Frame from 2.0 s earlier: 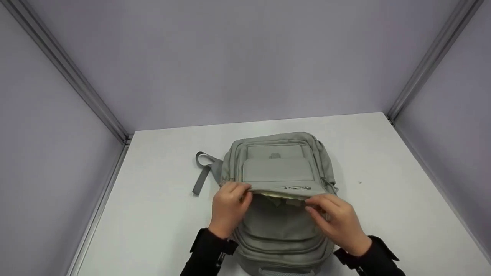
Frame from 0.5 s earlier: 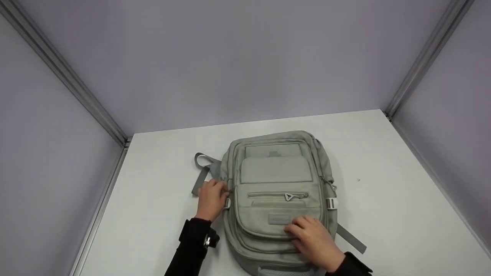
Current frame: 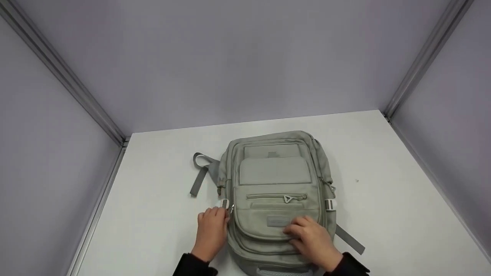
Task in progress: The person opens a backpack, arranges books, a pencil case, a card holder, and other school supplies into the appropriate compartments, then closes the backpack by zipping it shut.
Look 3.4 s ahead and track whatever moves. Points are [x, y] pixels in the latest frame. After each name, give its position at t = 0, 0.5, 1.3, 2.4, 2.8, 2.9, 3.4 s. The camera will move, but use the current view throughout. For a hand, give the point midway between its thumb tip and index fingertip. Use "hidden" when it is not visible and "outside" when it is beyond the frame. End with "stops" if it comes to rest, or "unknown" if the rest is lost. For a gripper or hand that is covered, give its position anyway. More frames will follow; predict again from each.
left hand: [230, 217] [255, 246] [273, 250] [263, 235] stops
right hand: [287, 234] [287, 234] [277, 245] [296, 248] [333, 238] [336, 231] unknown

